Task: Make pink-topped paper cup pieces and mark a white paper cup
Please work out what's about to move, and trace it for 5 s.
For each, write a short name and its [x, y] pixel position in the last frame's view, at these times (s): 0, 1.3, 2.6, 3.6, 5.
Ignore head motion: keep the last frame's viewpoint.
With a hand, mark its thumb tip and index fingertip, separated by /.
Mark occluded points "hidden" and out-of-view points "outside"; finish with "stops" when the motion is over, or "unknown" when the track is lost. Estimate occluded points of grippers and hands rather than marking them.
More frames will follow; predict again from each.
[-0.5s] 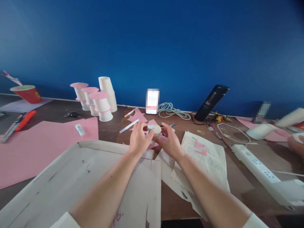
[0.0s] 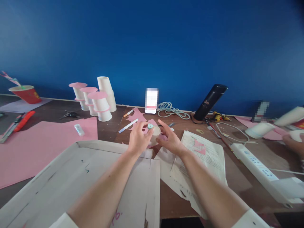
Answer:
small tape roll with green core: [150, 126] [150, 126] [152, 125] [158, 130] [148, 124]
left hand: [153, 129]/[151, 127] [152, 128]/[150, 128] [155, 128]/[154, 123] [160, 132]/[160, 129] [151, 126]/[149, 124]
right hand: [159, 140]/[159, 120] [167, 135]/[159, 122] [164, 131]/[164, 120] [160, 130]/[158, 133] [168, 125]/[168, 127]

